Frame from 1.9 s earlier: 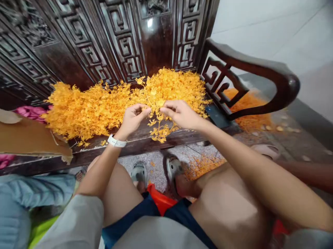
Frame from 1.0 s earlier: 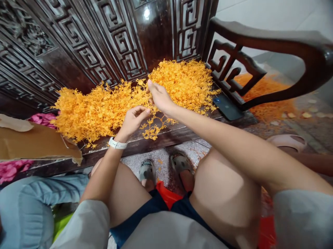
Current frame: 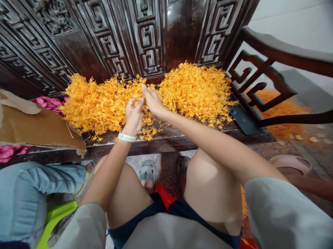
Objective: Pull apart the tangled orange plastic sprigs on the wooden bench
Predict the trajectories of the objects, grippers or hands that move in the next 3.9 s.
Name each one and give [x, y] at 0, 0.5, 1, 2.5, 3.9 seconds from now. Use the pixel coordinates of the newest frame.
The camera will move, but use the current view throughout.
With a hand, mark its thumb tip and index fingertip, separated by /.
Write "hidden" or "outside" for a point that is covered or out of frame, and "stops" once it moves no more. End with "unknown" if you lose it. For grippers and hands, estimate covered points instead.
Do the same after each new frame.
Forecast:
orange plastic sprig: [148, 122] [148, 119] [143, 118] [141, 117] [150, 124]
left hand: [143, 97]/[139, 101] [142, 96]/[140, 105] [129, 97]/[129, 101] [136, 95]/[129, 96] [151, 109]/[144, 108]
right hand: [139, 84]/[142, 96] [133, 85]/[141, 99] [150, 95]/[161, 95] [142, 100]/[142, 101] [133, 87]/[144, 102]

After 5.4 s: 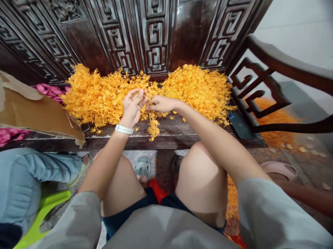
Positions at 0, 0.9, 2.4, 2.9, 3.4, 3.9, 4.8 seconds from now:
orange plastic sprig: [152, 118] [150, 103] [154, 105] [146, 101] [152, 112] [152, 109] [148, 101]
left hand: [145, 89]/[141, 91] [151, 96]/[147, 102] [154, 105]/[148, 98] [152, 102]/[144, 95] [154, 104]/[148, 97] [156, 111]/[147, 102] [152, 103]/[143, 99]
right hand: [146, 112]/[153, 111] [144, 81]/[149, 93] [143, 99]/[155, 95] [142, 90]/[150, 96] [141, 87]/[150, 94] [142, 82]/[149, 95] [192, 69]/[195, 74]

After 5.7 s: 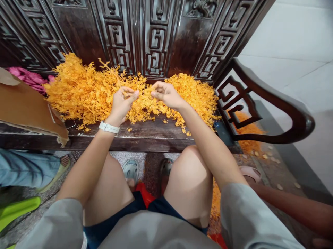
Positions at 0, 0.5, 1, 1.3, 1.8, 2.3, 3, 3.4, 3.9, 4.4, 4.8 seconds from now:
orange plastic sprig: [133, 95] [140, 94] [155, 106] [154, 71] [131, 76] [128, 96] [152, 102] [151, 101] [152, 95] [149, 100] [146, 105]
left hand: [141, 91]/[132, 92] [148, 98]/[135, 92] [159, 110]/[155, 117] [149, 94]/[165, 105] [149, 95]/[146, 97] [128, 90]/[123, 94] [154, 95]/[153, 98] [152, 103]/[150, 98] [157, 96]/[154, 98] [150, 96]/[146, 97] [149, 95]/[145, 101]
right hand: [147, 94]/[152, 93] [146, 91]/[150, 95] [171, 75]/[171, 83] [175, 74]/[175, 81] [148, 86]/[148, 90] [166, 81]/[169, 87] [157, 82]/[162, 92] [158, 83]/[160, 91] [156, 86]/[158, 94] [147, 84]/[151, 94] [151, 86]/[155, 93]

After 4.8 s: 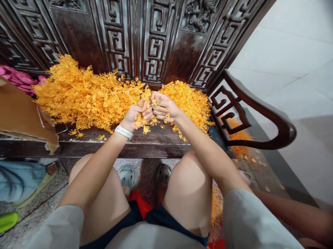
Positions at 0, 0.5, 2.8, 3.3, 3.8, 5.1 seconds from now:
orange plastic sprig: [145, 111] [133, 109] hidden hidden hidden [141, 87]
left hand: [148, 101]/[144, 107] [133, 91]/[133, 98] unknown
right hand: [151, 93]/[155, 100] [182, 83]/[180, 91] unknown

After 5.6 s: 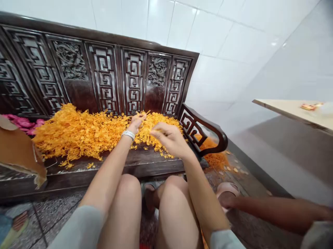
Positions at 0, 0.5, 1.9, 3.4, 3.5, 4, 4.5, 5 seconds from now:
orange plastic sprig: [144, 116] [149, 119] [154, 142] [155, 128] [159, 129] [172, 141] [164, 129] [154, 129]
left hand: [148, 116]/[147, 117] [145, 128]/[141, 122] [158, 138]/[155, 136] [145, 126]/[140, 133] [136, 122]/[134, 130] [146, 130]/[143, 124] [170, 138]/[163, 142] [158, 130]/[153, 131]
right hand: [154, 136]/[153, 141] [181, 135]/[180, 139] [158, 138]/[155, 141] [159, 138]/[157, 145] [161, 138]/[159, 145] [173, 139]/[170, 140] [167, 139]/[166, 140] [171, 138]/[165, 141]

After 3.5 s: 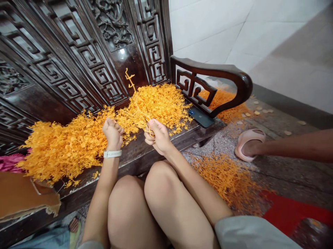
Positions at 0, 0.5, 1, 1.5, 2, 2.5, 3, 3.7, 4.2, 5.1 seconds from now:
orange plastic sprig: [139, 107] [167, 114] [148, 103] [137, 109] [120, 104] [130, 106] [113, 99] [156, 125] [156, 134] [125, 99]
left hand: [111, 111]/[116, 122] [130, 114]/[125, 107] [160, 113]/[155, 121] [141, 108]/[139, 112] [137, 107]/[133, 111] [137, 111]/[134, 111] [123, 108]/[118, 110] [151, 131]/[152, 132] [132, 116]/[147, 126] [132, 112]/[133, 117]
right hand: [147, 119]/[151, 128] [167, 112]/[165, 114] [158, 116]/[160, 116] [163, 111]/[158, 117] [155, 108]/[149, 115] [139, 130]/[145, 137] [153, 117]/[151, 120] [154, 114]/[152, 111] [163, 122]/[156, 114] [145, 126]/[148, 113]

